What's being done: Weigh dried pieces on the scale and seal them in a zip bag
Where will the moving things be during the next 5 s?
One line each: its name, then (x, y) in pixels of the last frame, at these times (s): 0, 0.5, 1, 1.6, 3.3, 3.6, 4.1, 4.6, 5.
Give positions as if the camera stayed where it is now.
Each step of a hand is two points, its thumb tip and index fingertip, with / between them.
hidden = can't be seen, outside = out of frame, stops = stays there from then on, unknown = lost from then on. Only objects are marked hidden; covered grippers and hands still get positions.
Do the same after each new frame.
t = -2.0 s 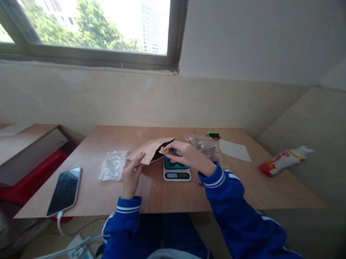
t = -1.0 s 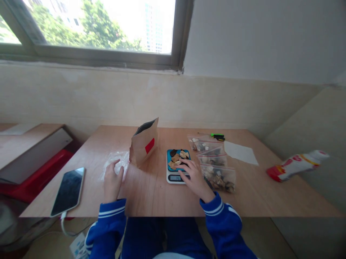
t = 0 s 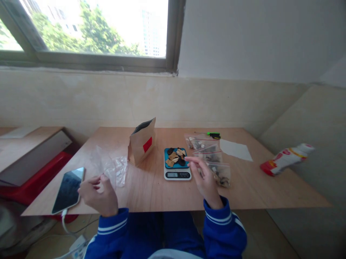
clear zip bag with red seal: (101, 165) (167, 165) (154, 165) (157, 166) stops
handful of tan dried slices: (174, 159) (174, 159) (174, 159) (175, 158) (178, 156) (179, 147) (155, 171) stops
dark dried slices: (170, 151) (170, 151) (170, 151) (170, 151) (170, 151) (170, 151) (170, 152) (170, 153) (156, 167)
left hand: (103, 176)/(103, 178) (163, 184)/(165, 190) (144, 164)/(143, 170) (148, 166)/(148, 172) (148, 166)/(149, 171) (151, 166)/(152, 172) (148, 166)/(149, 171) stops
right hand: (191, 163)/(185, 159) (171, 170)/(170, 168) (181, 163)/(181, 159) (184, 163)/(182, 161) (176, 160)/(179, 153) (177, 150)/(183, 144) (173, 154)/(170, 147) (172, 153)/(168, 152) (158, 159)/(152, 155)

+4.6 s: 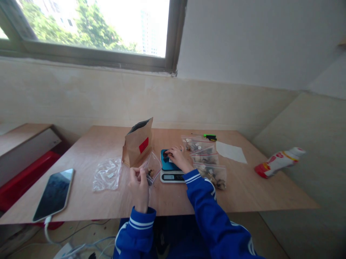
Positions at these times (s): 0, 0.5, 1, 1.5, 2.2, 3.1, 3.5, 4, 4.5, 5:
clear zip bag with red seal: (151, 170) (152, 171) (152, 169) (155, 174) (160, 181) (171, 176) (171, 171) (168, 176) (175, 177) (173, 178)
handful of tan dried slices: (151, 174) (151, 173) (152, 172) (154, 178) (158, 188) (171, 180) (171, 175) (168, 179) (175, 181) (172, 182)
dark dried slices: (167, 155) (153, 169) hidden hidden hidden hidden hidden hidden hidden hidden
right hand: (169, 154)/(165, 154) (155, 161)/(149, 157) (177, 155)/(176, 152) (168, 152)/(164, 147) (182, 163)/(177, 166) (192, 167)/(186, 170) (192, 162)/(187, 163) (184, 169)/(181, 171) (187, 170)/(186, 172) (180, 171)/(179, 172)

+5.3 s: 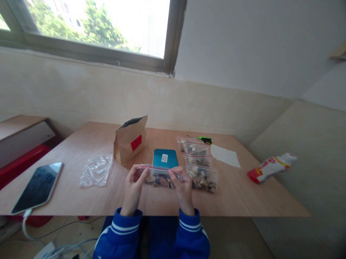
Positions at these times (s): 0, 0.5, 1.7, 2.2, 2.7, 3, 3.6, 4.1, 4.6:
clear zip bag with red seal: (160, 177) (161, 174) (160, 174) (158, 174) (156, 177) (151, 180) (148, 176) (169, 176) (209, 162)
handful of tan dried slices: (159, 181) hidden hidden hidden (156, 181) (151, 184) (146, 179) (169, 179) (210, 166)
left hand: (148, 169)/(147, 170) (155, 175)/(154, 172) (161, 174)/(161, 172) (153, 172)/(153, 170) (144, 171)/(150, 173) (136, 167)/(142, 171) (128, 165)/(135, 165) (147, 166)/(153, 164) (139, 164)/(144, 166)
right hand: (170, 170)/(169, 173) (170, 172)/(170, 169) (168, 169)/(164, 174) (163, 169)/(161, 171) (164, 171)/(163, 172) (162, 173)/(161, 179) (168, 174)/(164, 174) (188, 168)/(185, 169) (228, 153)/(226, 156)

